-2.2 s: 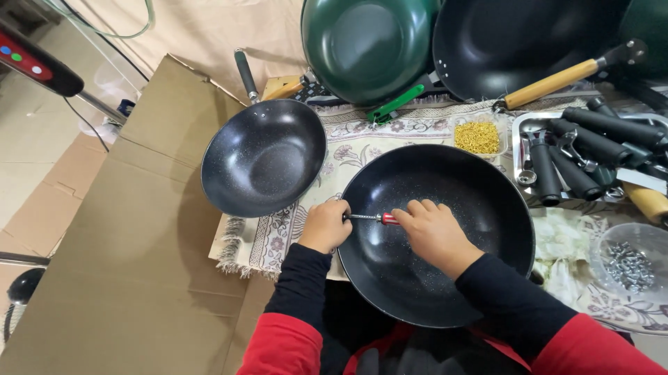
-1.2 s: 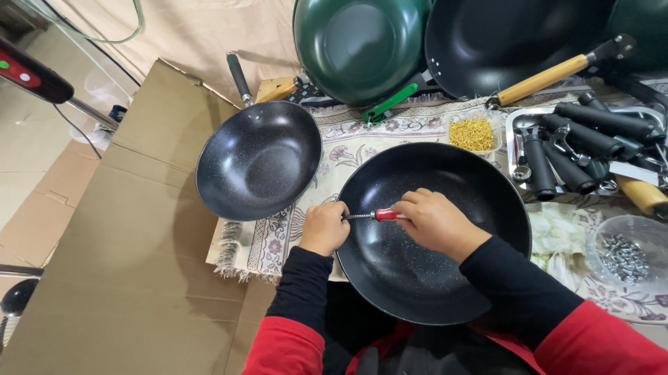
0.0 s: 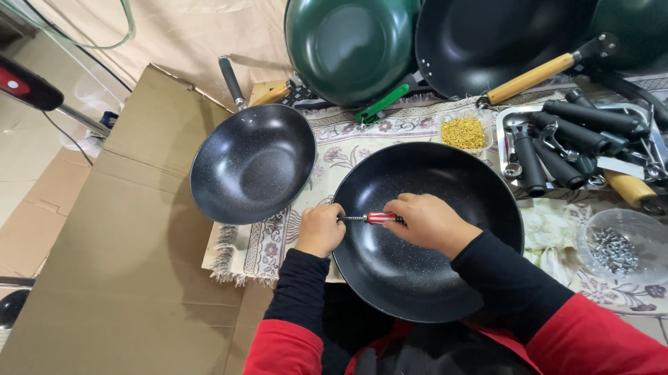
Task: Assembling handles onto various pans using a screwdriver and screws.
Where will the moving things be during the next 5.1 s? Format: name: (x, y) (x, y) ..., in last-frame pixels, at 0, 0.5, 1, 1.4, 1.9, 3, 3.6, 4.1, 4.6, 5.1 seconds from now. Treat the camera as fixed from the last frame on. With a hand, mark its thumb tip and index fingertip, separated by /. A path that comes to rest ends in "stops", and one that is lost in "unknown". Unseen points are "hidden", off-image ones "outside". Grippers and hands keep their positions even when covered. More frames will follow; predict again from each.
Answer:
red flag-patterned screwdriver: (380, 218) (387, 216) (397, 229) stops
left hand: (339, 221)/(343, 215) (340, 222)/(343, 211) (347, 241)/(344, 230) (348, 240)/(346, 230) (346, 239)/(346, 233) (348, 239)/(349, 227) stops
right hand: (388, 224)/(387, 212) (402, 230)/(398, 212) (412, 239)/(405, 223) (409, 242)/(400, 226) (400, 236)/(395, 226) (413, 240)/(405, 223) (410, 231)/(407, 218) (406, 234)/(403, 220) (408, 231)/(407, 217) (419, 239)/(414, 220)

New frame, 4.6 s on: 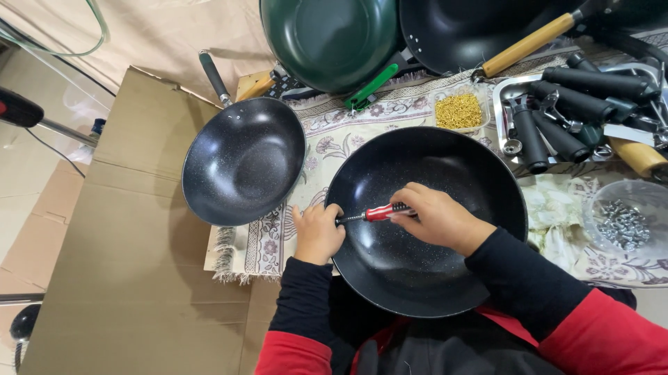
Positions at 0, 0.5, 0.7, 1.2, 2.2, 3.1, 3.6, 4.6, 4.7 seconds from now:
left hand: (339, 227)/(339, 215) (339, 228)/(339, 217) (339, 227)/(339, 217) (340, 230)/(340, 218) (338, 229)/(339, 219) (330, 232)/(327, 221) (335, 238)/(331, 221) (330, 234)/(332, 214) (330, 233)/(332, 214)
right hand: (395, 218)/(394, 203) (407, 225)/(400, 206) (397, 213)/(399, 199) (413, 224)/(401, 203) (397, 235)/(407, 214) (394, 230)/(391, 215) (388, 232)/(386, 217) (382, 224)/(384, 211) (382, 223)/(384, 210)

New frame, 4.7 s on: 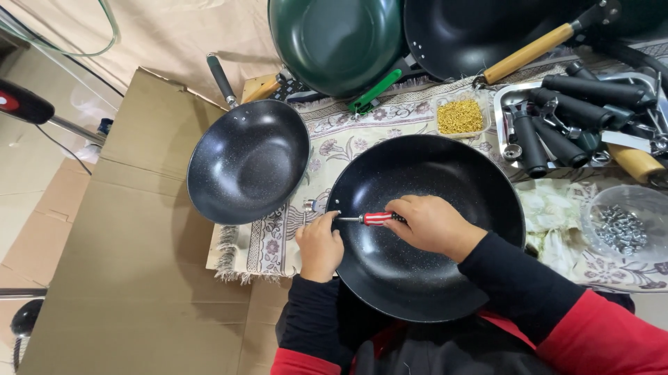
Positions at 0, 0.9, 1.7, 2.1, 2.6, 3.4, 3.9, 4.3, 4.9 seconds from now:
black speckled wok with metal bracket: (425, 227) (425, 230) (413, 233) (413, 235) (408, 232) (416, 234) (402, 216) (395, 216) (378, 227)
red flag-patterned screwdriver: (375, 218) (376, 219) (393, 225) (494, 184) (546, 139) (554, 138) stops
left hand: (335, 233)/(337, 214) (333, 222)/(337, 213) (336, 225)/(336, 214) (385, 236)/(375, 211) (448, 328)/(454, 289) (350, 214)/(333, 193) (373, 307)/(368, 285) (442, 325)/(451, 293) (403, 313)/(403, 293)
right hand: (388, 223)/(389, 211) (393, 231)/(391, 214) (400, 238)/(396, 221) (498, 206)/(501, 188) (547, 158)/(550, 139) (475, 317)/(474, 313) (464, 306)/(463, 290) (507, 261)/(502, 245) (495, 229)/(488, 227)

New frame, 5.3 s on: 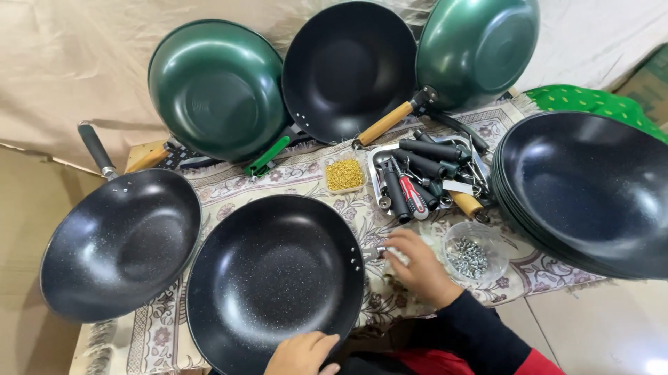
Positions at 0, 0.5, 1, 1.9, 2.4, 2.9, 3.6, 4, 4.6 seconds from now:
black tubular pan handle: (396, 196) (396, 196) (391, 186) (437, 223) (433, 300) (428, 319) (446, 296) (468, 287) (443, 288)
left hand: (337, 365)/(335, 335) (364, 346)/(365, 321) (360, 355)/(359, 330) (398, 287)/(389, 251) (406, 308)/(404, 279) (422, 337)/(422, 309) (415, 304)/(417, 272) (379, 266)/(382, 252) (388, 286)/(388, 278)
right hand: (386, 255)/(381, 246) (399, 222)/(402, 206) (406, 211)/(400, 205) (473, 246)/(467, 228) (465, 314)/(453, 292) (435, 330)/(426, 305) (449, 311)/(448, 286) (470, 300)/(479, 277) (456, 301)/(459, 278)

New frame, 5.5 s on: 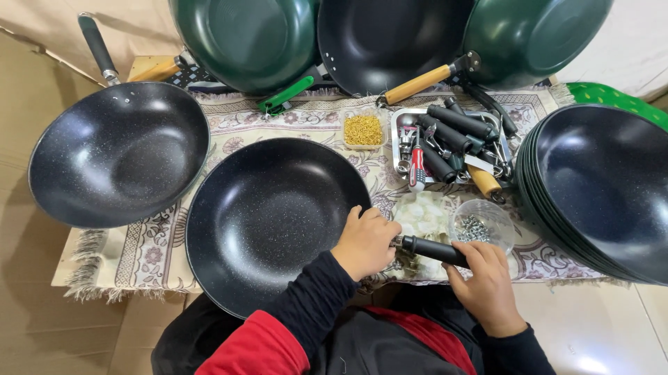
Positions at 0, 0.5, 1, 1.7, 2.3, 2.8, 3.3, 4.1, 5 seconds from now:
black speckled wok with metal bracket: (279, 228) (277, 229) (275, 229) (264, 236) (264, 234) (263, 231) (258, 232) (252, 236) (258, 235)
black tubular pan handle: (438, 251) (436, 247) (431, 245) (410, 217) (415, 213) stops
long eye bolt with green end cap: hidden hidden hidden hidden hidden hidden (464, 161) (466, 145) (496, 188)
left hand: (390, 246)/(391, 239) (390, 247)/(391, 239) (388, 247)/(389, 238) (388, 232)/(385, 212) (387, 227)/(383, 208) stops
right hand: (448, 265)/(454, 243) (447, 263)/(448, 238) (436, 260)/(439, 235) (415, 227)/(415, 207) (500, 181)/(498, 170) (468, 186)/(472, 183) (472, 173)/(470, 174) (496, 164)/(500, 169) (521, 215)/(517, 223)

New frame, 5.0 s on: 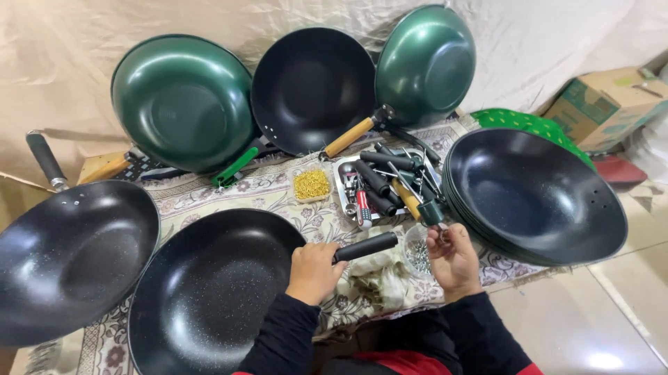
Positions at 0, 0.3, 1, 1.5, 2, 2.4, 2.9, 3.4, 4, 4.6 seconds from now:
black speckled wok with metal bracket: (219, 301) (223, 300) (235, 297) (238, 295) (241, 295) (238, 296) (233, 301) stops
black tubular pan handle: (366, 247) (368, 249) (371, 251) (375, 264) (380, 271) (379, 277) (371, 276) (371, 278) stops
long eye bolt with green end cap: (427, 208) (454, 240) (462, 269) (457, 278) (437, 272) (423, 278) (417, 274) (416, 276) stops
left hand: (345, 265)/(338, 249) (347, 263)/(338, 255) (391, 258)/(385, 240) (393, 272)/(390, 253) (396, 282)/(395, 260) (398, 289)/(398, 265) (415, 292)/(407, 262) (413, 289)/(410, 264) (412, 292)/(408, 268) (410, 294)/(405, 270)
right hand: (453, 227)/(451, 235) (489, 258)/(489, 265) (505, 278)/(503, 288) (500, 280)/(496, 288) (482, 265)/(482, 273) (458, 269)/(458, 278) (448, 265)/(449, 274) (440, 279)/(438, 265) (437, 280)/(436, 270) (436, 288)/(435, 270)

